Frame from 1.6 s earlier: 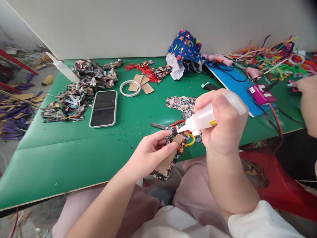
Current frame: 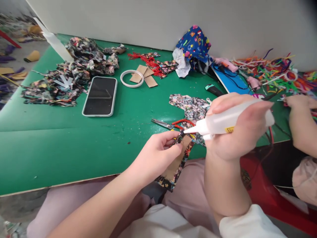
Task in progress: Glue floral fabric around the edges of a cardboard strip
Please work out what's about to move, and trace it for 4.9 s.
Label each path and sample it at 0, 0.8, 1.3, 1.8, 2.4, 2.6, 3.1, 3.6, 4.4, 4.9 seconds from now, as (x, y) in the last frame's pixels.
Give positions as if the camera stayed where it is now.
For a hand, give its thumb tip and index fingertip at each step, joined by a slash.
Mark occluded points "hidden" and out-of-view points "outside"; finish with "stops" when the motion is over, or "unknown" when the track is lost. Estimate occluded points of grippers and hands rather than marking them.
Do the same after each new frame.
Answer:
cardboard strip edged with floral fabric: (171, 158) (148, 135) (145, 134) stops
white glue bottle with yellow label: (229, 121) (171, 117) (167, 117) (169, 116) (157, 121) (159, 117) (156, 111) (158, 112) (148, 113) (150, 114)
right hand: (253, 103)/(221, 117) (159, 115)/(164, 100) (159, 112)/(160, 110) (173, 105)/(167, 115) (148, 119)/(154, 118) (153, 121)/(154, 114) (161, 116)/(155, 104) (152, 121)/(155, 106) (164, 108)/(162, 105) (162, 110)/(163, 108)

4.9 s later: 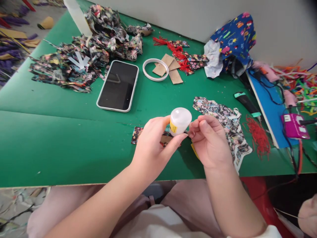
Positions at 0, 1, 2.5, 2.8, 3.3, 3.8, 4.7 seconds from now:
white glue bottle with yellow label: (179, 122) (195, 127) (205, 126) stops
left hand: (184, 135)/(179, 121) (199, 184)/(189, 190) (195, 187)/(190, 193) stops
right hand: (199, 122)/(198, 118) (192, 125)/(194, 119) (218, 110)/(203, 117) (223, 107)/(200, 118) (223, 106)/(201, 120) (222, 106)/(200, 120) (219, 107)/(199, 120)

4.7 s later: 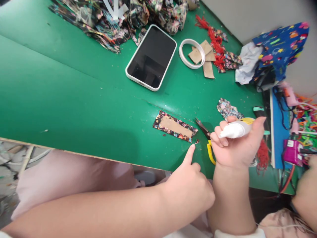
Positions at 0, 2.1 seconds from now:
white glue bottle with yellow label: (237, 129) (237, 142)
right hand: (268, 114)/(233, 122) (242, 142)/(245, 136)

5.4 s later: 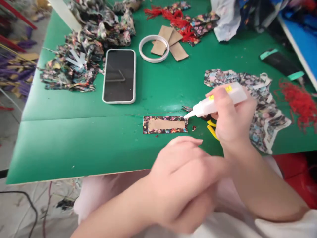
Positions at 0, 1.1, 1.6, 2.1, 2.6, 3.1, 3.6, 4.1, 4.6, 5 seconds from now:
white glue bottle with yellow label: (218, 101) (217, 101) (215, 101) (212, 101) (211, 92) (203, 94) (200, 95) (200, 96) stops
right hand: (216, 88)/(211, 97) (208, 94)/(208, 102) (205, 95)/(205, 101) (201, 96)/(205, 102) (192, 86)/(206, 95) (186, 86)/(201, 95) (186, 89)/(200, 99) (186, 88)/(200, 97) (184, 91)/(198, 97) (186, 92)/(200, 99)

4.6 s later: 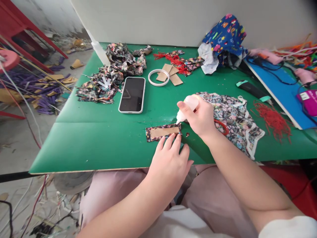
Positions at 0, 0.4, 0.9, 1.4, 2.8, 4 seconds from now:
white glue bottle with yellow label: (188, 108) (188, 109) (190, 112) (192, 119) (193, 116) (192, 115)
left hand: (190, 158)/(186, 147) (191, 159)/(186, 148) (201, 171)/(197, 161) (200, 172)/(197, 164) (196, 162)/(191, 155) (186, 152)/(182, 147)
right hand: (177, 104)/(187, 109) (178, 105)/(189, 110) (179, 108)/(188, 113) (183, 116)/(190, 120) (183, 114)/(190, 116) (183, 113)/(189, 114)

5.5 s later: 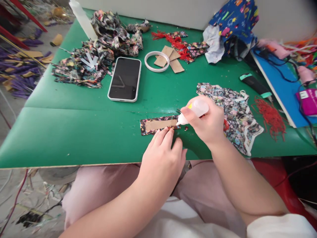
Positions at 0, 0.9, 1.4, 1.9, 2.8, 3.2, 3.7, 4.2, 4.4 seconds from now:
cardboard strip edged with floral fabric: (160, 125) (166, 124) (165, 129) (205, 142) hidden hidden hidden (235, 203) (236, 197)
white glue bottle with yellow label: (193, 112) (235, 73) (202, 93) (202, 95) (226, 90) stops
left hand: (185, 148)/(180, 142) (168, 130)/(160, 121) (172, 130)/(163, 126) (215, 139)/(196, 127) (262, 168)/(229, 155) (266, 180)/(229, 164) (275, 209)/(241, 180) (257, 191)/(232, 175) (252, 186)/(231, 175)
right hand: (179, 110)/(189, 111) (233, 81)/(230, 75) (197, 101)/(200, 90) (197, 106)/(217, 79) unknown

